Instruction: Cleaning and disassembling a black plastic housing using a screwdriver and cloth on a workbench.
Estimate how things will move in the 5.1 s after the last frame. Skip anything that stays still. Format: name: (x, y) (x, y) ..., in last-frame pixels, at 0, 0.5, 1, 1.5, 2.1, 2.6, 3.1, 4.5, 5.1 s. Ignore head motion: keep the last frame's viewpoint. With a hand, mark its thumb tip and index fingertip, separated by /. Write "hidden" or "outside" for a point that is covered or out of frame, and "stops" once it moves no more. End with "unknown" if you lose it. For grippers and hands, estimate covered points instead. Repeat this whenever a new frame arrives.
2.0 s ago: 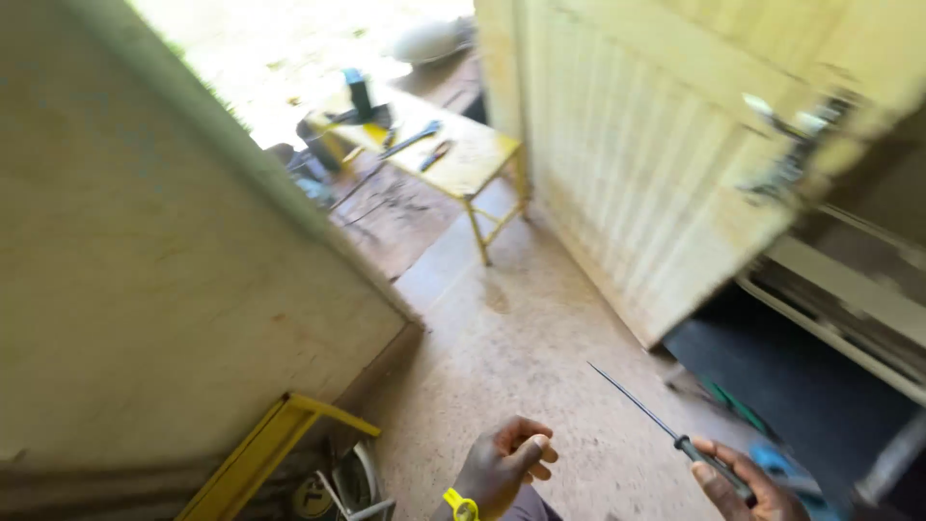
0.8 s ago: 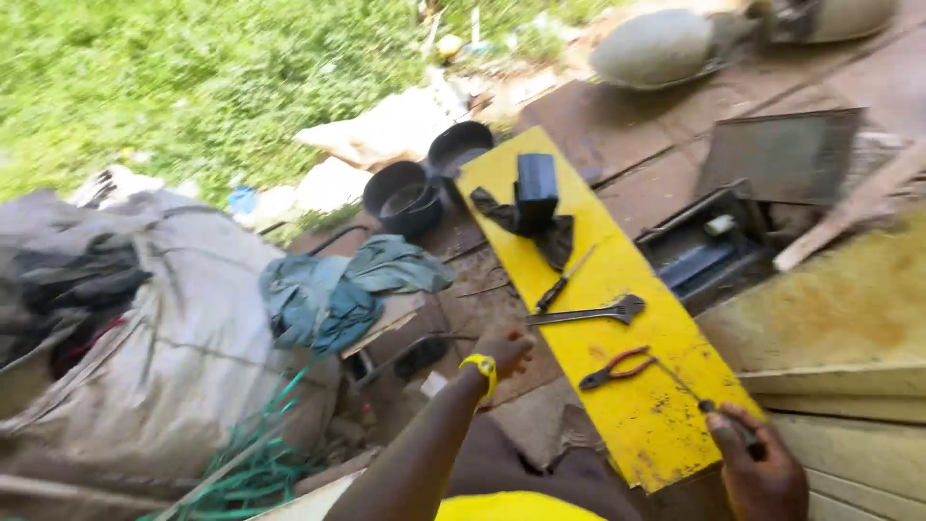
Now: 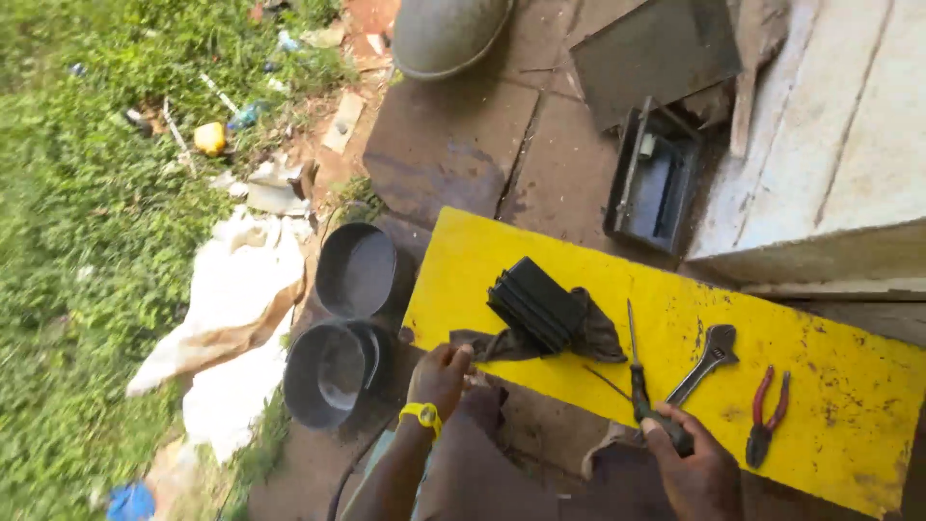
long screwdriver with dark handle: (641, 407) (613, 381) (623, 379) (578, 448) (570, 483) (539, 505) (511, 499) (562, 427) (576, 466)
black finned plastic housing: (535, 305) (535, 305) (535, 305) (517, 319) (523, 331) (517, 323) (512, 310) (511, 296) (525, 296)
left hand: (468, 351)/(475, 361) (500, 348)/(503, 352) (501, 342)/(500, 339) (495, 357)/(502, 354) (506, 360)/(514, 346) (498, 355)/(504, 344) (474, 327)/(494, 320) (484, 293)/(488, 316) (505, 287)/(505, 291)
right hand: (649, 421)/(656, 413) (621, 371)/(628, 381) (654, 357)/(649, 361) (597, 447)/(593, 446) (561, 483)/(569, 468) outside/(564, 515) outside/(523, 515) (574, 442)/(578, 430) (592, 462)/(597, 457)

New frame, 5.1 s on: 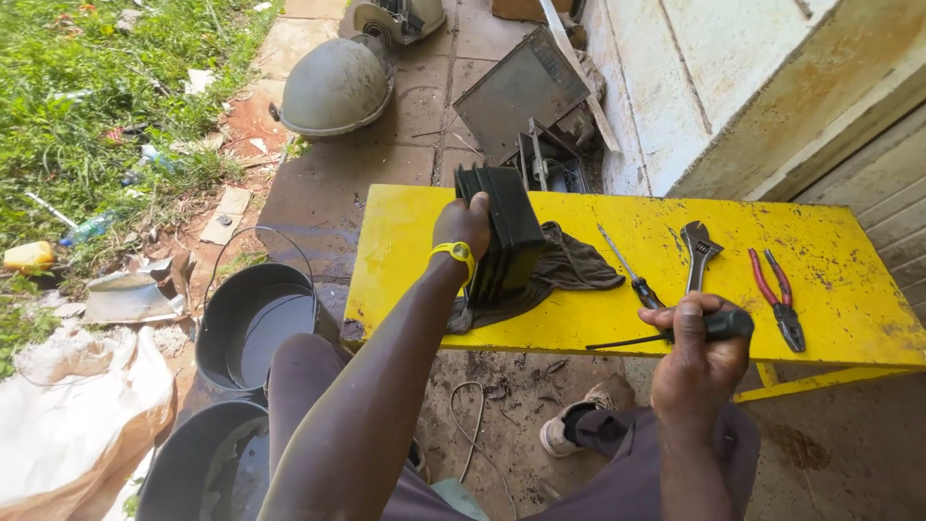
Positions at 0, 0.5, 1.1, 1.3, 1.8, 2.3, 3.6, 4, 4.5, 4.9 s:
long screwdriver with dark handle: (668, 334) (617, 197) (552, 157) (547, 154) (564, 160) (511, 157) (528, 161) (521, 168) (606, 173) (577, 198)
black finned plastic housing: (499, 234) (557, 248) (568, 252) (559, 249) (566, 246) (551, 251) (562, 251) (553, 257) (568, 261) (565, 267)
left hand: (482, 192)/(479, 216) (568, 219)/(549, 246) (583, 217)/(554, 249) (567, 206)/(548, 243) (540, 222)/(538, 258) (525, 206)/(528, 249) (537, 217)/(536, 257) (550, 233)/(545, 269) (581, 259)/(569, 289) (582, 260)/(570, 284)
right hand: (689, 305)/(688, 305) (751, 99)/(659, 121) (569, 20)/(534, 86) (568, 19)/(538, 80) (588, 20)/(558, 77) (483, 28)/(475, 84) (503, 48)/(497, 98) (511, 53)/(506, 100) (636, 69)/(621, 105) (594, 112)/(573, 154)

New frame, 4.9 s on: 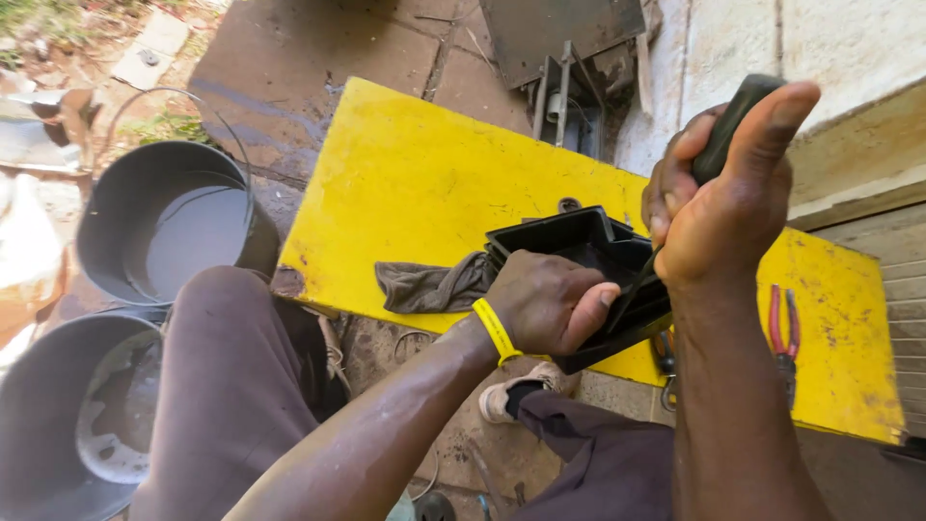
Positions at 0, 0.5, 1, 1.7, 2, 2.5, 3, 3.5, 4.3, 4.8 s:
long screwdriver with dark handle: (674, 232) (703, 243) (686, 269) (655, 300) (620, 364) (492, 296) (555, 371) (904, 420) (795, 344) (728, 339)
black finned plastic housing: (586, 284) (587, 281) (530, 201) (473, 216) (480, 224) (505, 215) (495, 204) (491, 234) (516, 276) (510, 281)
left hand: (616, 286)/(583, 303) (615, 291)/(577, 305) (573, 281)/(535, 281) (474, 176)/(436, 170) (475, 183)/(440, 177) (478, 179)/(443, 168) (463, 176)/(437, 171) (488, 179)/(469, 170) (519, 219)/(536, 199) (520, 224)/(519, 201)
right hand: (804, 108)/(683, 148) (838, 159)/(716, 181) (742, 210)/(681, 242) (638, 289)/(638, 285) (596, 359)/(597, 337) (471, 281)/(493, 243) (516, 393)/(533, 363) outside (817, 324)/(773, 350) (754, 347)/(723, 335)

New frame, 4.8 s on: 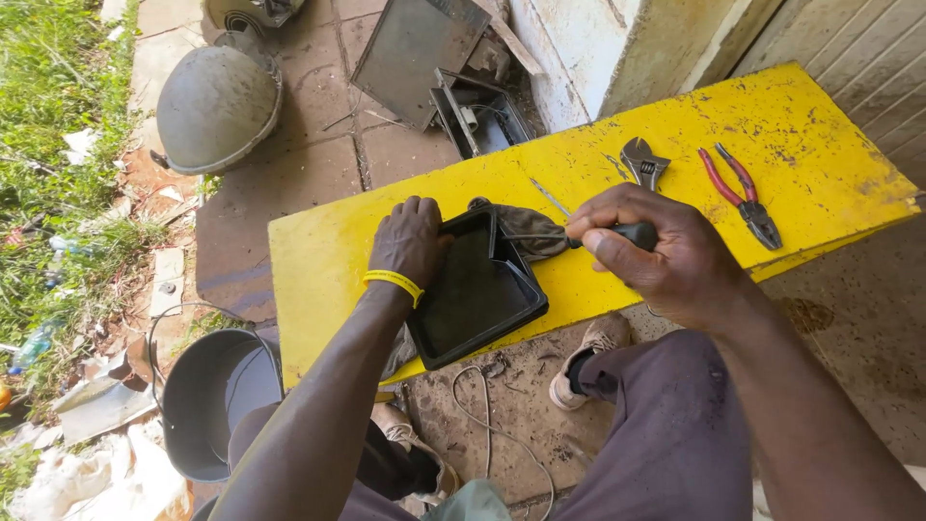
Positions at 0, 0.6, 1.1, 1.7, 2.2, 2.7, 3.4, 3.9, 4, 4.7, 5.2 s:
long screwdriver with dark handle: (576, 237) (538, 282) (563, 240) (542, 256) (533, 229) (544, 268) (537, 282) (557, 253) (556, 259) (556, 271) (565, 254)
black finned plastic housing: (470, 287) (448, 282) (456, 281) (447, 277) (460, 276) (449, 272) (441, 282) (444, 276) (443, 277) (447, 270) (444, 269)
left hand: (448, 240)/(435, 223) (445, 233)/(432, 225) (445, 234)/(429, 231) (442, 231)/(422, 228) (447, 238)/(438, 214) (480, 178)/(466, 190) (467, 170)/(458, 204) (462, 173)/(452, 207) (461, 173)/(451, 209) (451, 179)/(448, 214) (452, 168)/(448, 217)
right hand: (592, 232)/(575, 236) (508, 297)/(526, 289) (578, 252)/(572, 235) (524, 276)/(523, 294) (519, 230)/(530, 260) (529, 287)/(545, 295) (552, 287)/(539, 291) (562, 268)/(553, 252) (564, 274)/(555, 256) (569, 298)/(558, 278) (597, 260)/(572, 259)

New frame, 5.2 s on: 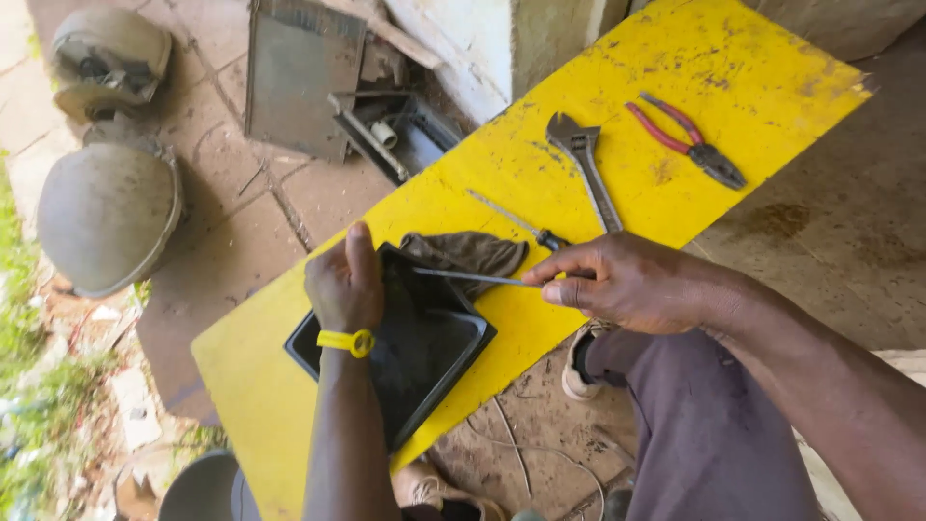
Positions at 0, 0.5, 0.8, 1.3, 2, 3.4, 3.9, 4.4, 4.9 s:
long screwdriver with dark handle: (521, 282) (527, 266) (487, 304) (484, 248) (508, 347) (515, 195) (480, 186) (478, 177) (429, 223)
black finned plastic housing: (395, 343) (396, 334) (403, 346) (380, 363) (421, 346) (403, 349) (401, 351) stops
left hand: (361, 228)/(380, 281) (359, 216)/(378, 268) (383, 210)/(391, 258) (377, 233)/(371, 274) (417, 213)/(416, 254) (404, 246)/(403, 284) (400, 249)/(401, 290) (375, 240)/(384, 285) (362, 241)/(389, 288)
right hand: (558, 281)/(532, 283) (558, 273)/(533, 271) (496, 319)/(500, 318) (499, 242)/(525, 242) (538, 367)/(512, 339) (530, 191)/(531, 192) (466, 177)/(509, 149) (470, 155)/(520, 151) (408, 197)/(462, 201)

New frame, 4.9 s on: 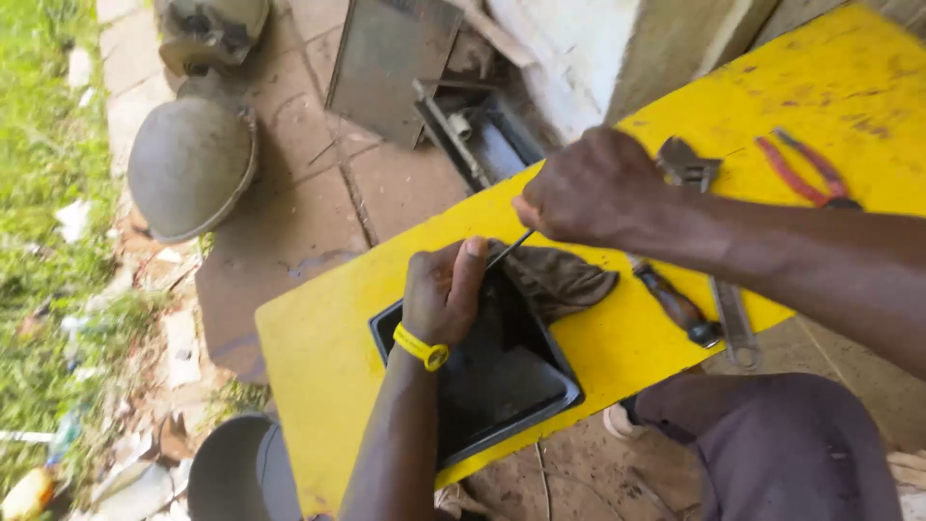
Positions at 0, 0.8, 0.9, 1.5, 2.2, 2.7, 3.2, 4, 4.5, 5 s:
long screwdriver with dark handle: (532, 230) (539, 231) (548, 236) (562, 233) (716, 259) (611, 277) (598, 276) (639, 245) (594, 244) (604, 254)
black finned plastic housing: (477, 362) (479, 367) (474, 368) (487, 361) (487, 358) (483, 368) (496, 355) (490, 366) (508, 374) (504, 366)
left hand: (467, 238)/(480, 291) (507, 240)/(498, 277) (516, 244)/(505, 279) (528, 242)/(519, 283) (538, 233)/(522, 276) (542, 237)/(524, 276) (553, 242)/(544, 262) (553, 260)/(528, 303) (553, 249)/(542, 288) (442, 330)/(399, 312)
right hand: (517, 200)/(572, 214) (523, 208)/(574, 214) (530, 217)/(592, 222) (545, 208)/(600, 225) (749, 253)/(823, 275) (675, 274)/(678, 301) (587, 275)/(608, 273) (660, 243)/(724, 253) (586, 235)/(638, 230) (599, 260)/(654, 242)

